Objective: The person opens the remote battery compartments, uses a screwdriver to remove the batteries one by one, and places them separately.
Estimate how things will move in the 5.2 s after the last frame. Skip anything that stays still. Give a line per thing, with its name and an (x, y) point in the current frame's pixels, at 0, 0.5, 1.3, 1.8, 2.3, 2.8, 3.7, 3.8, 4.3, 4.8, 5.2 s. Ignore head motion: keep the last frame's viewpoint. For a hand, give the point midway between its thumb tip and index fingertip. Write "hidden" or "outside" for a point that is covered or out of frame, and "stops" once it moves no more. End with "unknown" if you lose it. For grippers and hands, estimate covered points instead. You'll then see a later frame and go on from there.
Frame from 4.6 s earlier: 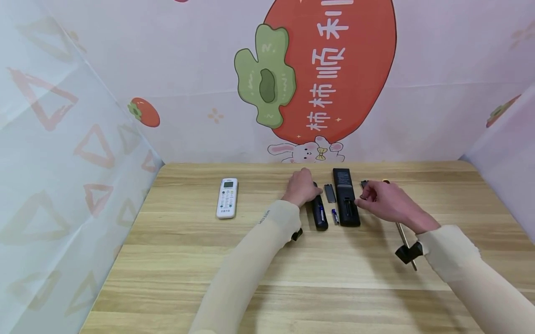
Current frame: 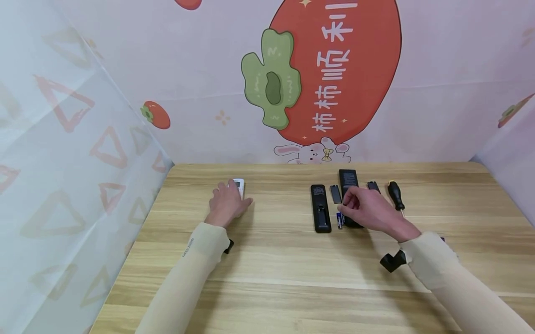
white remote: (237, 196) (235, 197) (237, 196) (256, 186) (283, 189) (309, 201) (320, 213) (319, 212) (321, 206) stops
left hand: (237, 192) (231, 195) (234, 194) (252, 187) (280, 192) (303, 205) (312, 215) (311, 215) (307, 210) stops
right hand: (339, 209) (339, 211) (339, 212) (338, 212) (336, 211) (331, 204) (325, 215) (325, 215) (328, 209) stops

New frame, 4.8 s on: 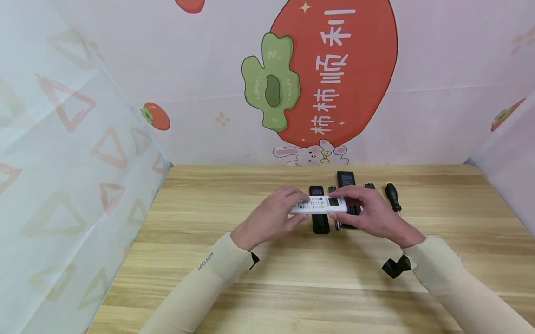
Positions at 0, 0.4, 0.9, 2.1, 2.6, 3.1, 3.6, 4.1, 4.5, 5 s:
white remote: (318, 205) (319, 203) (319, 202) (316, 206) (314, 206) (315, 208) (316, 214) (316, 217) (314, 219) (296, 210)
left hand: (305, 211) (306, 210) (307, 210) (310, 207) (308, 206) (309, 210) (308, 215) (311, 224) (307, 224) (291, 217)
right hand: (327, 208) (326, 206) (327, 204) (323, 208) (320, 205) (320, 203) (319, 216) (320, 219) (317, 215) (323, 207)

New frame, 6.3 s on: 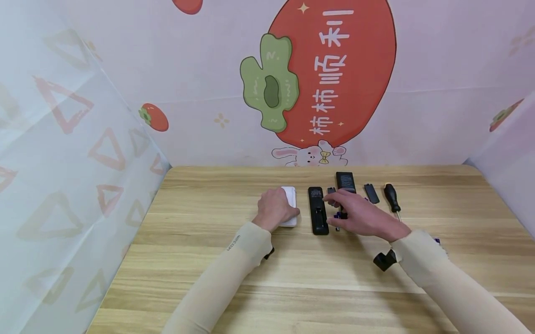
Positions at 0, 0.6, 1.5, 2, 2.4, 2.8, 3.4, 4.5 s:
right hand: (322, 212) (320, 213) (309, 213) (289, 207) (281, 211) (278, 212) stops

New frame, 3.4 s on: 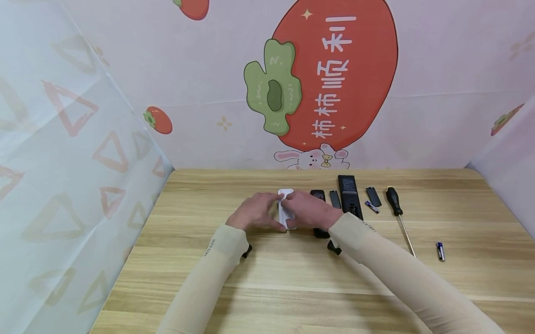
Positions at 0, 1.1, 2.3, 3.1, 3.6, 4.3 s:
white battery cover: (286, 213) (285, 214) (284, 213) (285, 213) (287, 213) (288, 198)
right hand: (279, 217) (280, 217) (281, 220) (282, 219) (283, 219) (290, 207)

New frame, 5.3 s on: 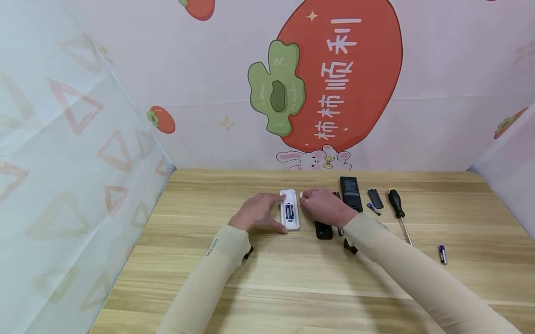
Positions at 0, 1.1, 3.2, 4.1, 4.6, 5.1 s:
black-handled screwdriver: (405, 229) (405, 229) hidden (390, 216) (369, 202) (353, 188)
right hand: (297, 206) (324, 201) unknown

